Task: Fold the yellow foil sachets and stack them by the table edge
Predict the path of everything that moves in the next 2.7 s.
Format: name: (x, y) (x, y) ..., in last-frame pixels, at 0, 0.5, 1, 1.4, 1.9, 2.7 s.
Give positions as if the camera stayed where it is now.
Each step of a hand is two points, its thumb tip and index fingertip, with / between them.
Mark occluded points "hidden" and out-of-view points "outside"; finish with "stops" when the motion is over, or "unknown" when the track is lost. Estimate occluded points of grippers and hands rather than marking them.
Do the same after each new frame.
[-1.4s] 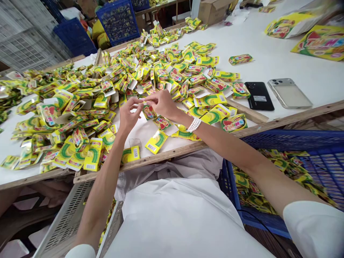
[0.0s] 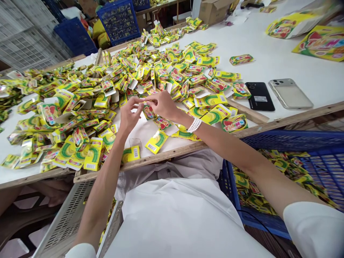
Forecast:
right hand: (148, 102)/(144, 104) (148, 103)/(144, 104) (150, 103)/(149, 109) (148, 107)/(148, 108) (149, 105)/(147, 108) (151, 107)/(152, 106)

